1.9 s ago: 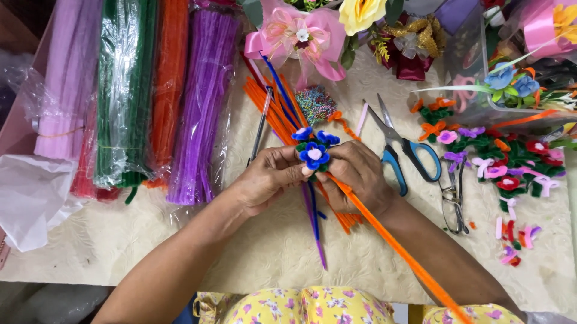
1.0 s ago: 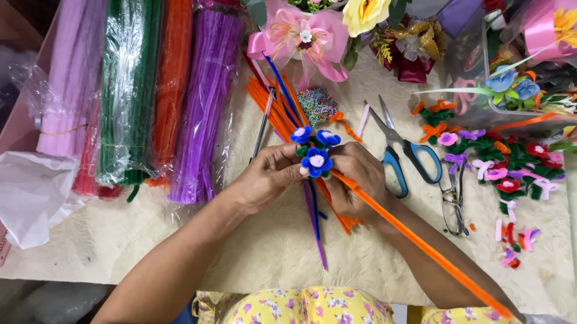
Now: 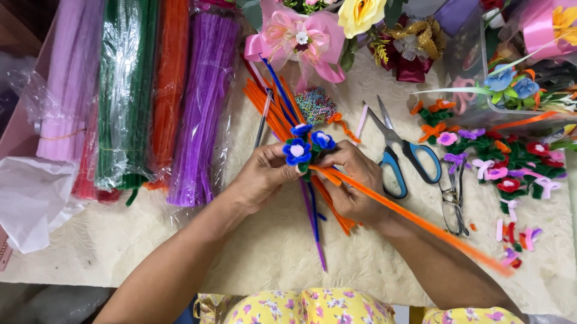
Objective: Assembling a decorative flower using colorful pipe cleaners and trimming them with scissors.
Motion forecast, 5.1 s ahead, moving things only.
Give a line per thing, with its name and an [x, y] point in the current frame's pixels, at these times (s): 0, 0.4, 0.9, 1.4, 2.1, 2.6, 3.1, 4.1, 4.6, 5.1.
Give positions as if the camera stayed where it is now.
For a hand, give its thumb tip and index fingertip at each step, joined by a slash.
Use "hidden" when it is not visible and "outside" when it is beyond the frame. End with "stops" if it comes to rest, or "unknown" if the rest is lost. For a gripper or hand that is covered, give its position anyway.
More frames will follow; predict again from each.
blue pipe cleaner flower bouquet: [305, 148] [312, 151] [314, 157] [318, 148] [323, 141] [315, 139] [314, 140] [316, 152] [322, 162] [326, 181]
orange pipe cleaner: [410, 217] [397, 246] [438, 209] [421, 221] [402, 239] [383, 237] [367, 243] [351, 249] [449, 182] [400, 132]
left hand: [311, 167]/[311, 157] [319, 174]/[319, 160] [310, 177]/[315, 162] [317, 172]/[316, 155] [315, 164]/[314, 154] [305, 162]/[307, 162] [302, 158]/[302, 161] [320, 168]/[319, 161] [313, 169]/[312, 158] [308, 171]/[314, 164]
right hand: [324, 167]/[322, 169] [318, 172]/[320, 171] [323, 170]/[321, 171] [325, 160]/[327, 167] [331, 159]/[332, 164] [320, 161]/[322, 159] [312, 162]/[317, 156] [324, 164]/[327, 168] [322, 162]/[325, 166] [321, 166]/[322, 174]

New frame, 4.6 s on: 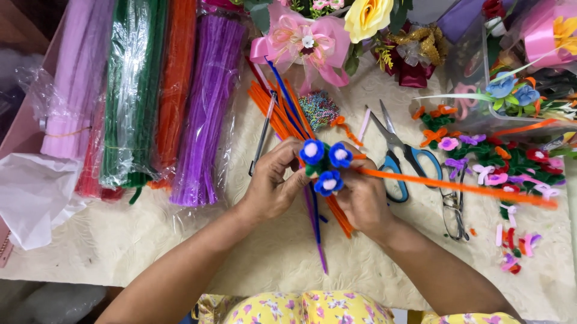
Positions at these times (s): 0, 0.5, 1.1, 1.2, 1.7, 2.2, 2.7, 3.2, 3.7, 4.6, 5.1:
blue pipe cleaner flower bouquet: [325, 164] [329, 183] [293, 133] [296, 135] [321, 137] [314, 141] [312, 140] [312, 139] [314, 140] [315, 144] [310, 142]
orange pipe cleaner: [451, 185] [403, 136] [412, 115] [418, 132] [411, 162] [369, 97] [347, 87] [319, 155] [313, 154] [315, 169] [311, 169]
left hand: [317, 171]/[315, 160] [312, 173]/[317, 166] [294, 151]/[293, 150] [297, 152]/[296, 150] [309, 162]/[299, 150] [310, 161]/[312, 159] [306, 156]/[308, 154] [304, 149]/[307, 147] [309, 154]/[303, 152] [304, 155]/[303, 161] [302, 151]/[299, 159]
right hand: [326, 163]/[328, 168] [325, 168]/[325, 176] [329, 155]/[317, 155] [329, 159]/[313, 164] [320, 164]/[315, 173] [315, 173]/[310, 178] [333, 157]/[338, 156] [336, 159]/[334, 158] [326, 157]/[323, 165] [320, 161]/[320, 164] [313, 167]/[312, 153]

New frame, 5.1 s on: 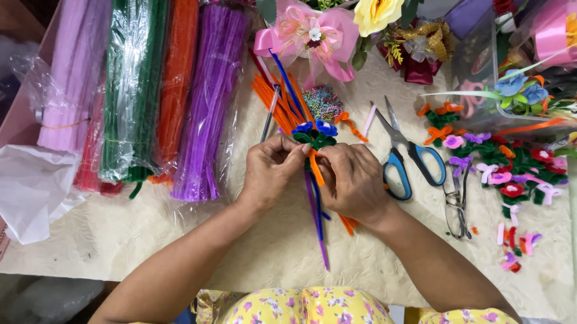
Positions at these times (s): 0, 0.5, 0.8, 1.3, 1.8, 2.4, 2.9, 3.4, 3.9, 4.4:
orange pipe cleaner: [315, 164] [326, 166] [332, 162] [335, 155] [334, 155] [336, 150] [332, 151] [334, 147] [331, 141] [322, 153]
left hand: [305, 145]/[302, 154] [311, 151]/[308, 156] [313, 150]/[311, 153] [322, 158]/[319, 144] [317, 158]/[315, 154] [318, 159]/[314, 156] [319, 159]/[315, 154] [319, 156]/[321, 144] [318, 159]/[317, 148] [316, 160]/[316, 153]
right hand: [317, 162]/[316, 148] [321, 158]/[319, 155] [328, 156]/[322, 156] [334, 152]/[327, 155] [329, 153]/[325, 157] [329, 157]/[327, 159] [334, 148]/[329, 148] [337, 148]/[331, 150] [333, 147]/[330, 146] [329, 149]/[329, 148]

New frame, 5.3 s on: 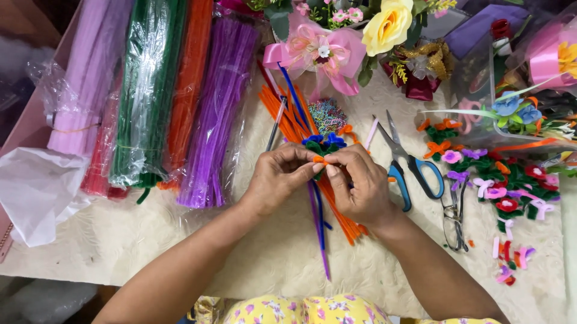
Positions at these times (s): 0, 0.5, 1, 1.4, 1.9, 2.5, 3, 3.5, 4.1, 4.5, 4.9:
blue pipe cleaner flower bouquet: [323, 147] [326, 148] [324, 153] [317, 140] [319, 142] [328, 156] [322, 166] [330, 159] [327, 145] [328, 150] [326, 143]
orange pipe cleaner: [320, 160] [323, 165] [321, 168] [319, 155] [318, 158] [314, 166] [318, 170] [323, 170] [322, 165] [324, 171] [325, 160]
left hand: [319, 167]/[317, 157] [323, 168]/[325, 156] [325, 171]/[322, 166] [311, 155]/[307, 153] [312, 157]/[307, 155] [320, 176]/[317, 169] [322, 179]/[320, 172] [328, 179]/[326, 168] [316, 166]/[317, 161] [317, 168]/[320, 164] [316, 164]/[315, 157]
right hand: [333, 163]/[325, 158] [336, 163]/[334, 168] [336, 161]/[334, 168] [331, 162]/[329, 169] [323, 171]/[322, 164] [332, 173]/[323, 170] [331, 177]/[327, 175] [334, 172]/[336, 173] [333, 159]/[331, 172] [333, 162]/[329, 175] [322, 162]/[313, 169]

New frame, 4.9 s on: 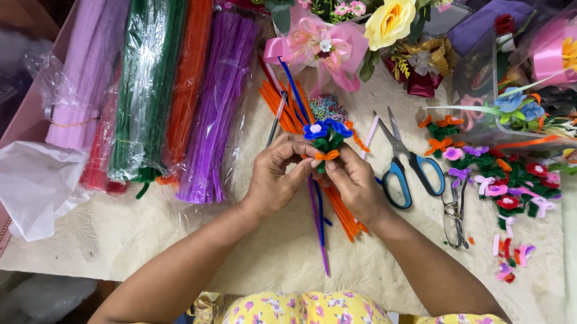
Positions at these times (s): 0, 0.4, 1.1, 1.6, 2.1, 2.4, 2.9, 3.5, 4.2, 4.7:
left hand: [317, 160]/[316, 153] [320, 161]/[318, 153] [322, 161]/[314, 166] [320, 162]/[321, 163] [318, 160]/[317, 153] [314, 159]/[315, 155] [316, 159]/[317, 152] [308, 163]/[313, 158] [308, 163]/[314, 156] [313, 158]/[310, 147]
right hand: [323, 158]/[314, 165] [326, 164]/[321, 161] [325, 161]/[315, 164] [330, 163]/[321, 159] [326, 162]/[322, 166] [323, 161]/[321, 168] [323, 164]/[324, 174] [320, 167]/[321, 155] [318, 166]/[324, 164] [319, 162]/[322, 156]

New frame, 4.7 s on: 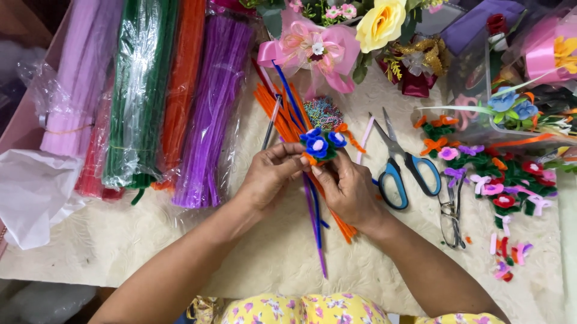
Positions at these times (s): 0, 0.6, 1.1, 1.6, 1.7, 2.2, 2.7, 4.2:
left hand: [308, 160]/[305, 149] [299, 165]/[303, 161] [306, 155]/[307, 142] [312, 158]/[311, 148] [316, 162]/[314, 148] [316, 162]/[311, 154] [318, 165]/[313, 156] [319, 169]/[321, 150]
right hand: [314, 164]/[317, 157] [312, 172]/[312, 166] [325, 161]/[319, 159] [321, 164]/[316, 169] [321, 164]/[317, 173] [314, 163]/[310, 167] [317, 162]/[319, 156] [332, 152]/[326, 158]

